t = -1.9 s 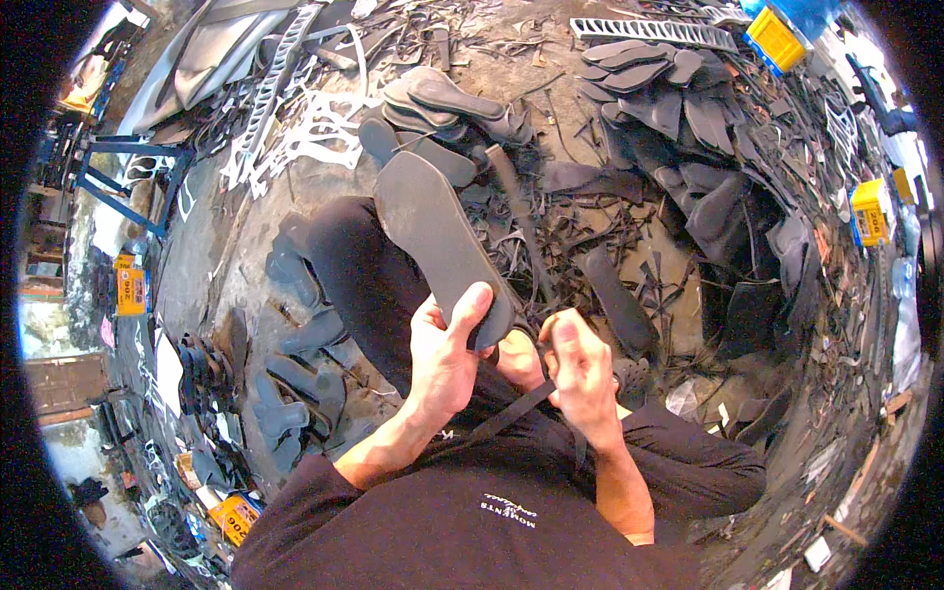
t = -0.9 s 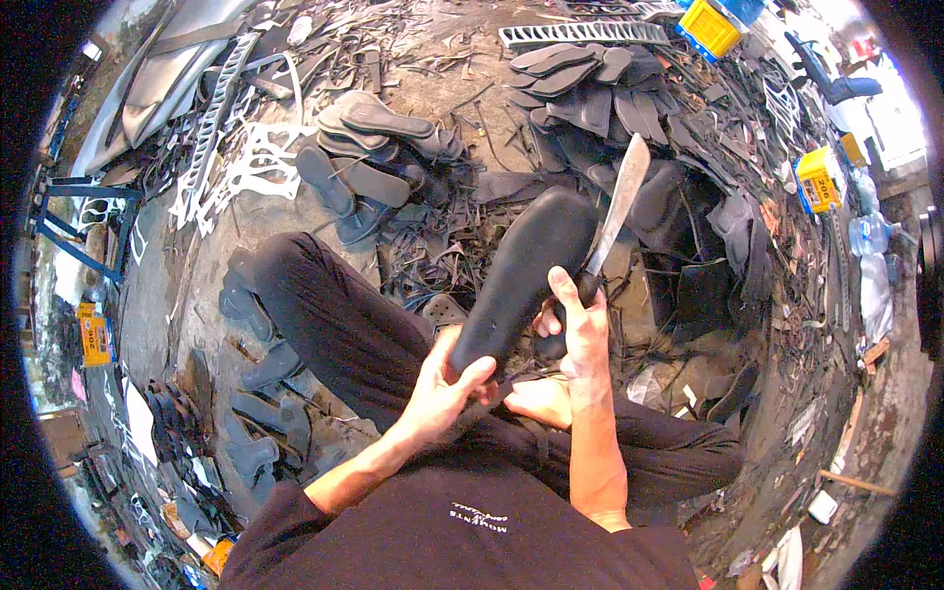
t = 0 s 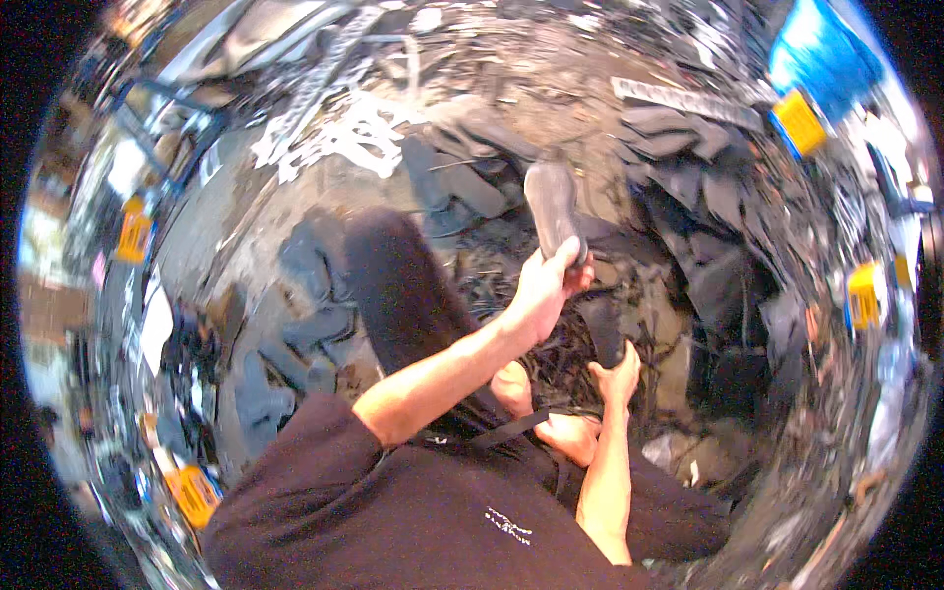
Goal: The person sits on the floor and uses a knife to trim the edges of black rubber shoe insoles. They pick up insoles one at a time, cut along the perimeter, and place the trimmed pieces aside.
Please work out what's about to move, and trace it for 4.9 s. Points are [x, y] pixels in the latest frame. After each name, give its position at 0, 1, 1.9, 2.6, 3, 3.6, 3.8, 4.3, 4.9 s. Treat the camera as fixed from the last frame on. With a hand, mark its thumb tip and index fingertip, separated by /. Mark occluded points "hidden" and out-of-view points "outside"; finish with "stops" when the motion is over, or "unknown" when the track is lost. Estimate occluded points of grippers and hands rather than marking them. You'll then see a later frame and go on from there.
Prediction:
long knife with black handle: hidden [669, 301] [601, 308] [604, 332] [597, 340] [540, 318] [526, 313] [513, 322] [492, 297]
black rubber insole: [555, 214] hidden [486, 134] stops
black rubber insole with small mark: [603, 324] [627, 317] [574, 326] [517, 379] [528, 401] [468, 242] [461, 252] [459, 271] [455, 290]
left hand: [573, 243]/[581, 243] [639, 302]/[624, 264] [600, 313]/[593, 316] [552, 289]/[563, 310] [593, 358]/[596, 359] [498, 267]/[503, 274] [495, 265]/[502, 277] [486, 313]/[497, 307] [471, 343]/[481, 335]
right hand: [590, 365]/[630, 341] [652, 330]/[620, 318] [614, 358]/[617, 359] [592, 399]/[580, 394] [642, 415]/[636, 410] [603, 343]/[587, 355] [537, 376]/[547, 366] [537, 382]/[547, 378] [501, 311]/[503, 317]

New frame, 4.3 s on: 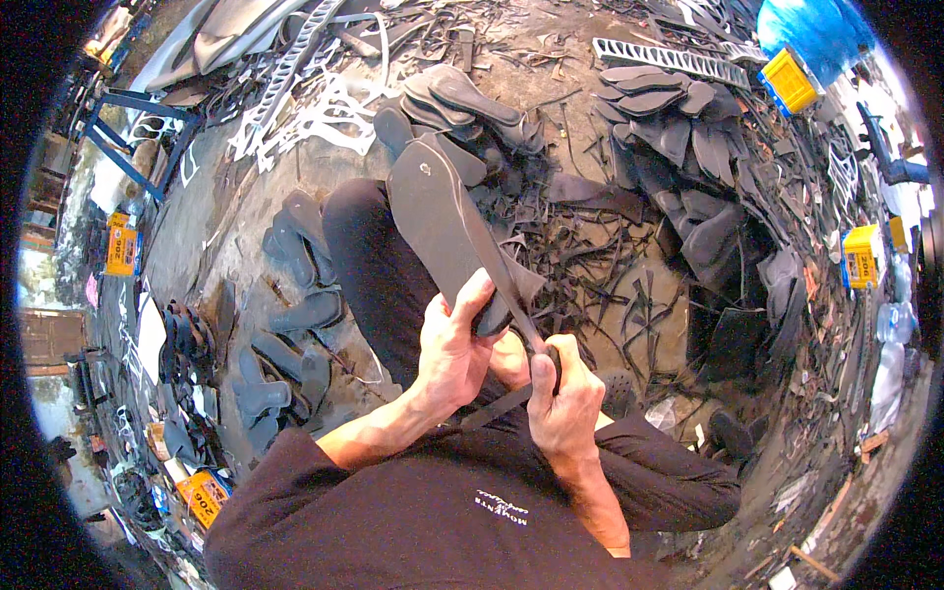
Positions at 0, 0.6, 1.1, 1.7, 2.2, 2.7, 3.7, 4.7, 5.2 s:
long knife with black handle: [506, 288] [484, 263] [594, 225] [579, 238] [585, 298] [656, 282] [478, 226] [706, 341] [695, 341]
black rubber insole with small mark: [447, 236] [447, 255] [502, 313] [502, 351] [477, 326] [472, 168] [435, 263] [476, 100] [476, 100]
black rubber insole: hidden hidden hidden hidden hidden hidden hidden [696, 214] [661, 229]
left hand: [476, 279]/[488, 273] [462, 311]/[473, 303] [501, 286]/[508, 273] [564, 287]/[559, 285] [554, 317]/[547, 297] [407, 143]/[419, 151] [465, 319]/[463, 304] [672, 231]/[650, 226] [608, 210]/[615, 209]
right hand: [533, 352]/[544, 347] [493, 276]/[496, 283] [533, 302]/[543, 285] [589, 304]/[574, 324] [628, 354]/[613, 378] [674, 324]/[624, 354] [498, 249]/[490, 281] [674, 334]/[667, 328] [689, 347]/[658, 329]

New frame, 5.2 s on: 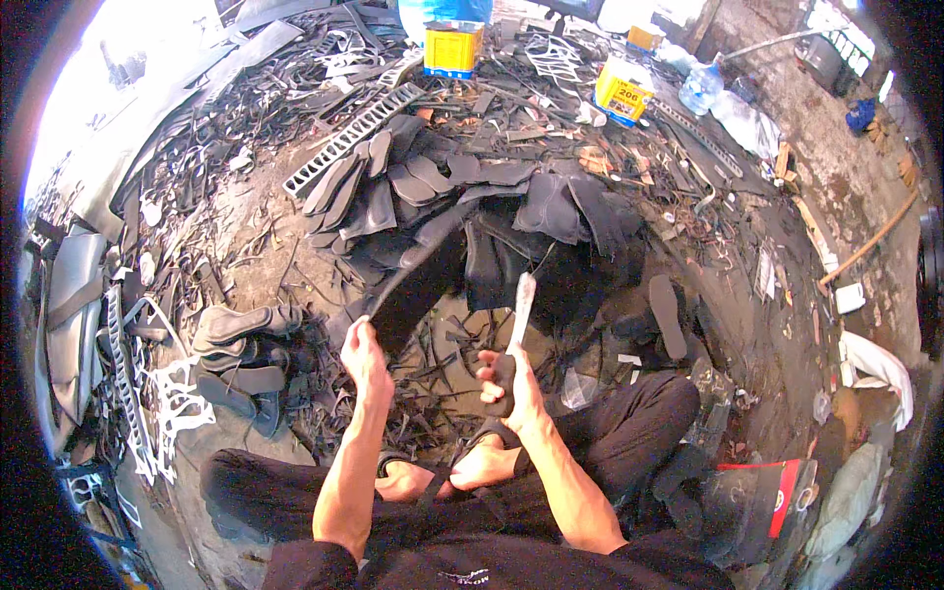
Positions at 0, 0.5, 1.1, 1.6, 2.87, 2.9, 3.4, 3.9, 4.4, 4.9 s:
long knife with black handle: [519, 332] [494, 327] [441, 407] [433, 419] [369, 333] [362, 334] [400, 415] [442, 337] [384, 435] [384, 422]
black rubber insole: [413, 292] [404, 365] [371, 380] [373, 383] [361, 435] [357, 445] [340, 457] [304, 408] [276, 404] [298, 406]
black rubber insole: [431, 258] [403, 319] [401, 359] [397, 355] [392, 390] stops
left hand: [364, 323]/[370, 316] [300, 419]/[303, 414] [379, 375]/[364, 387] [379, 380]/[358, 381] [356, 450]/[339, 420] [360, 465]/[344, 431] [340, 441]/[340, 432] [250, 408]/[258, 397] [298, 411]/[299, 397] [328, 420]/[327, 405]
right hand: [518, 342]/[484, 356] [458, 367]/[462, 370] [443, 431]/[452, 426] [448, 450]/[462, 439] [368, 376]/[371, 380] [361, 389]/[366, 382] [447, 441]/[461, 428] [475, 375]/[463, 408] [427, 471]/[434, 463] [414, 455]/[424, 453]

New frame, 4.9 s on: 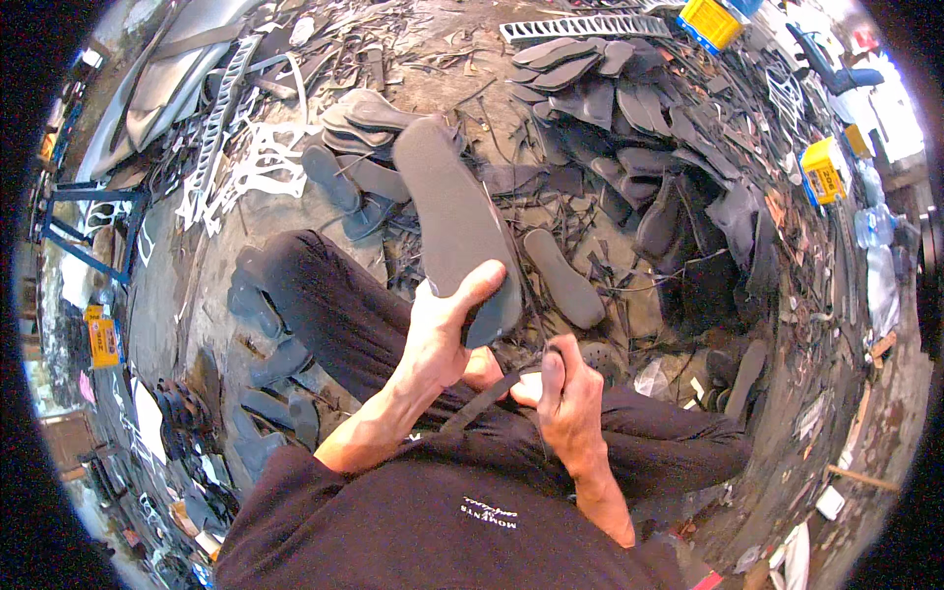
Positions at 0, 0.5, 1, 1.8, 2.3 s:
long knife with black handle: [531, 302] [568, 174] [502, 285] [591, 218] [471, 317]
black rubber insole: [460, 233] [533, 321] [465, 348] [430, 227] [373, 250]
left hand: [494, 269]/[487, 251] [540, 408]/[545, 358] [473, 264]/[493, 273] [346, 223]/[349, 223] [400, 247]/[414, 248]
right hand: [545, 354]/[545, 355] [580, 220]/[575, 231] [509, 371]/[509, 361] [612, 274]/[572, 305] [497, 361]/[503, 348]

